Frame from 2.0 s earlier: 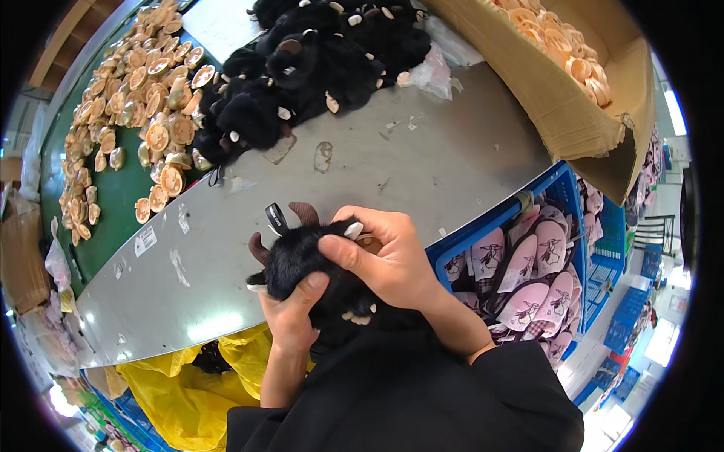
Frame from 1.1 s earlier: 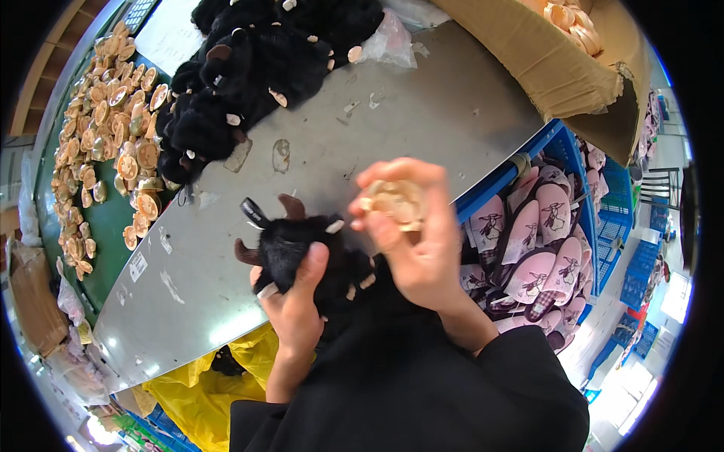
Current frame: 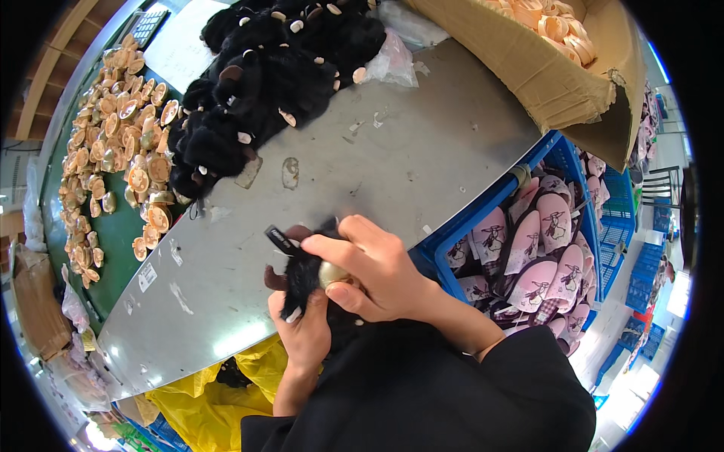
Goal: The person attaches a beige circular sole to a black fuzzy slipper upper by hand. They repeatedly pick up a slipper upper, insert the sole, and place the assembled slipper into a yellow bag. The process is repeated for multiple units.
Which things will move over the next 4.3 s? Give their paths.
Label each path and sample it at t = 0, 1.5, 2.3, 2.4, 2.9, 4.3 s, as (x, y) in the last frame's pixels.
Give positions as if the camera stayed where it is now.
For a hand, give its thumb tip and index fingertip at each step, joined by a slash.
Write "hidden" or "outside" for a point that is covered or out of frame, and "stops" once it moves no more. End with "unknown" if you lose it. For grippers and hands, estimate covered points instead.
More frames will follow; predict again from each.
black horned plush toy: (308, 277) (330, 267) (345, 247) (347, 248) (386, 266) (405, 326)
gold domed plastic piece: (334, 275) (369, 258) (381, 236) (383, 238) (408, 278) hidden
left hand: (321, 283)/(320, 271) (329, 272)/(329, 247) (354, 255)/(337, 226) (356, 256)/(337, 222) (391, 282)/(370, 251) (420, 367)/(380, 306)
right hand: (324, 289)/(315, 246) (348, 282)/(357, 227) (376, 241)/(379, 206) (379, 241)/(378, 207) (430, 279)/(377, 251) (420, 343)/(436, 326)

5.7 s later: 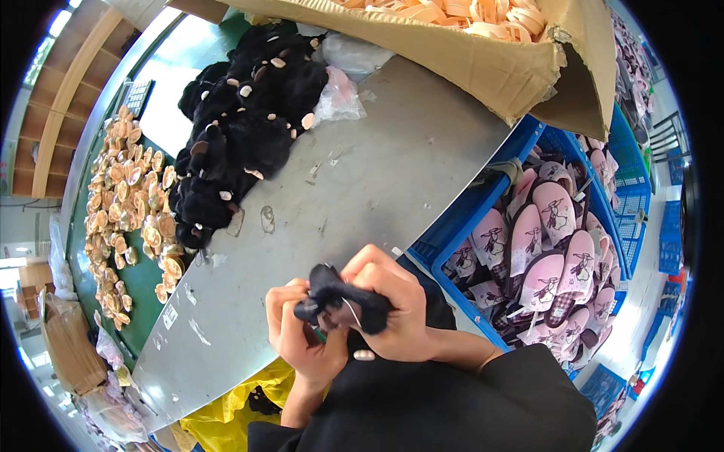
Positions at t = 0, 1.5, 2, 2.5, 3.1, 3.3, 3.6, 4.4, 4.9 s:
black horned plush toy: (343, 307) (293, 284) (303, 303) (287, 315) (296, 319) (303, 321) (299, 325) (296, 338) (271, 328)
beige slotted round insert: hidden hidden hidden outside (319, 321) (318, 324) (307, 322) (301, 335) (274, 336)
left hand: (340, 311)/(321, 310) (298, 303)/(278, 282) (296, 313)/(281, 294) (288, 327)/(280, 305) (322, 333)/(317, 315) (336, 330)/(328, 310) (326, 333)/(325, 315) (331, 326)/(309, 312) (289, 319)/(259, 306)
right hand: (338, 308)/(349, 299) outside outside outside (311, 324)/(292, 296) (301, 349)/(304, 293) (315, 355)/(266, 307) (302, 347)/(288, 317) (230, 299)/(276, 307)

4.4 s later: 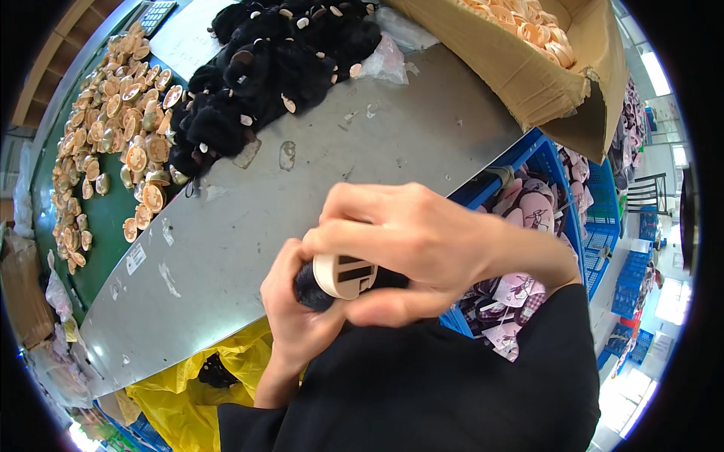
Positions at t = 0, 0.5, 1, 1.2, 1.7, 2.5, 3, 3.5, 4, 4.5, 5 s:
black horned plush toy: (310, 288) (283, 273) (297, 226) (291, 224) (323, 216) (329, 204) (241, 290) hidden hidden hidden hidden
beige slotted round insert: (344, 275) (314, 272) (314, 240) (319, 229) (346, 233) hidden hidden hidden hidden hidden hidden
gold domed plastic piece: (130, 229) (130, 229) (130, 229) (130, 229) (130, 229) (130, 229) (130, 229) (130, 229) (126, 230) (299, 218) (384, 213)
left hand: (352, 277)/(331, 258) (306, 263)/(274, 244) (270, 240)/(286, 212) (273, 237)/(281, 219) (331, 224)/(320, 226) (338, 211)/(331, 215) (215, 308)/(213, 324) (147, 327)/(144, 331) (126, 233)/(113, 231) (256, 206)/(250, 184) (202, 132)/(204, 123)
right hand: (346, 288)/(327, 253) (275, 213)/(311, 240) (304, 257)/(338, 235) (309, 239)/(342, 226) (349, 191)/(339, 192) (353, 161)/(346, 163) (366, 137)/(358, 136) (352, 141)/(343, 151) (352, 166)/(347, 175) (291, 235)/(279, 199) (371, 207)/(363, 206)

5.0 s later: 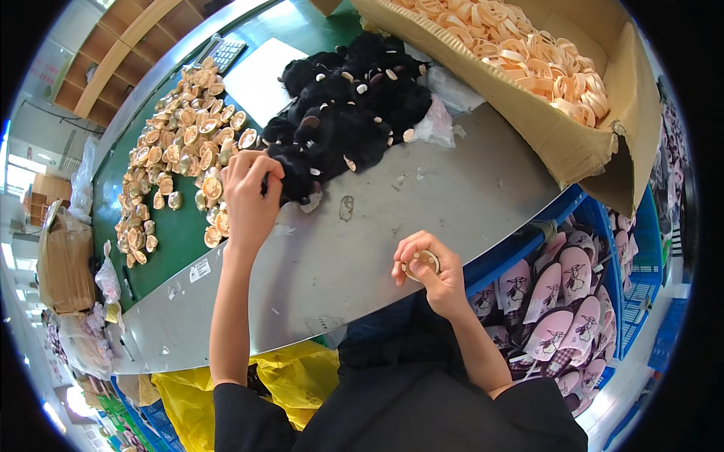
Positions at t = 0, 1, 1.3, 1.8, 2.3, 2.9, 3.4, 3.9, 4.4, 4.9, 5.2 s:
black horned plush toy: (291, 173) (354, 286) (388, 278) (368, 296) (401, 322) (408, 311) (415, 283) (376, 299) (322, 292) (355, 342) (330, 345)
gold domed plastic piece: (421, 266) (414, 272) (435, 280) (419, 300) (441, 296) (466, 291) (456, 270) (417, 266) (355, 261) (398, 321) (398, 321)
left hand: (273, 178)/(275, 172) (331, 279)/(334, 258) (362, 283)/(351, 249) (336, 338)/(312, 315) (421, 358)/(388, 319) (394, 297)/(404, 279) (418, 296)/(409, 266) (341, 282)/(335, 262) (325, 305)/(323, 277) (365, 369)/(357, 317) (342, 346)/(314, 313)
right hand: (411, 259)/(404, 258) (375, 290)/(380, 253) (395, 272)/(399, 262) (377, 299)/(379, 291) (389, 333)/(397, 322) (442, 302)/(444, 270) (424, 259)/(428, 268) (384, 266)/(396, 277) (327, 266)/(343, 274) (357, 321)/(367, 317) (376, 319)/(380, 298)

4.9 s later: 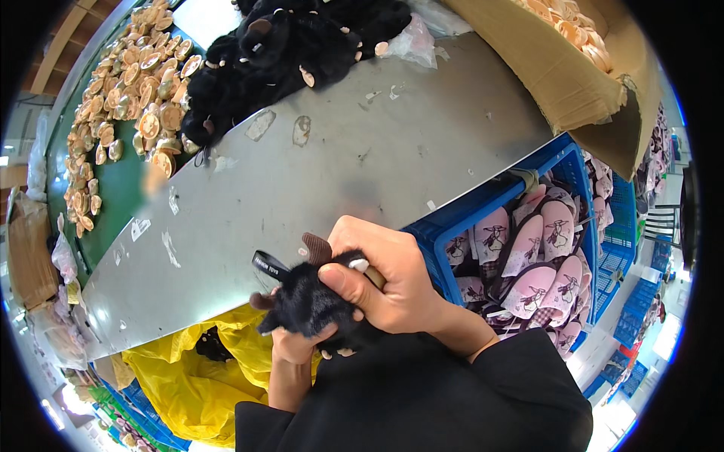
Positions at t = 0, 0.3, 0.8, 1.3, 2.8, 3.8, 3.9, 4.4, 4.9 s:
black horned plush toy: (317, 303) (286, 307) (276, 310) (281, 297) (290, 304) (297, 296) (297, 296) (299, 314) (321, 323)
gold domed plastic piece: (373, 276) (372, 275) (329, 311) (305, 299) (325, 307) (324, 289) (318, 287) (328, 324) (352, 324)
left hand: (332, 337)/(318, 268) (301, 308)/(263, 266) (287, 310)/(286, 294) (298, 301)/(291, 286) (299, 307)/(297, 285) (303, 299)/(289, 303) (304, 295)/(283, 291) (307, 329)/(288, 304) (332, 334)/(310, 316)
right hand: (317, 277)/(331, 269) (342, 273)/(346, 243) (298, 314)/(298, 296) (282, 301)/(286, 265) (319, 304)/(319, 274) (302, 294)/(310, 256) (302, 284)/(303, 252) (337, 336)/(312, 274) (369, 334)/(319, 291)

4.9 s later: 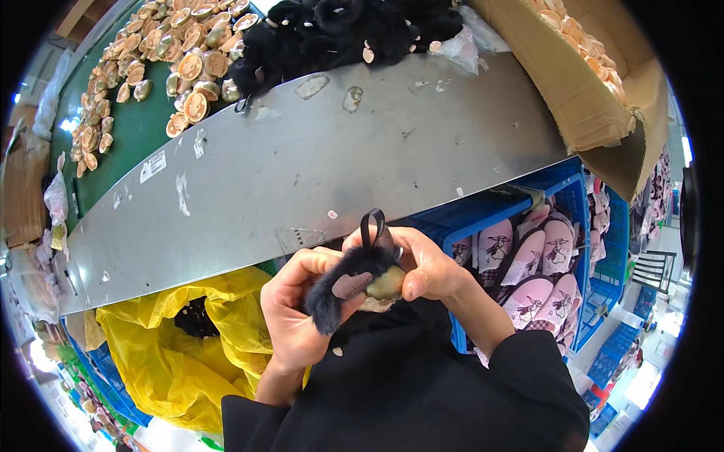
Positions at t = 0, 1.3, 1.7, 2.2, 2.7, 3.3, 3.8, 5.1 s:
black horned plush toy: (351, 282) (334, 277) (352, 249) (356, 239) (325, 238) (306, 235) (289, 247) (313, 288)
beige slotted round insert: hidden hidden hidden hidden hidden hidden outside (350, 271)
left hand: (363, 293)/(343, 271) (355, 275)/(320, 275) (357, 309)/(312, 210) (359, 257)/(336, 218) (318, 264)/(283, 220) (304, 262)/(281, 225) (283, 267)/(249, 238) (353, 286)/(339, 259)
right hand: (404, 295)/(346, 254) (350, 312)/(365, 279) (375, 269)/(368, 267) (405, 247)/(402, 234) (565, 4)/(571, 5) (533, 20)/(542, 27) outside (364, 294)/(329, 251)

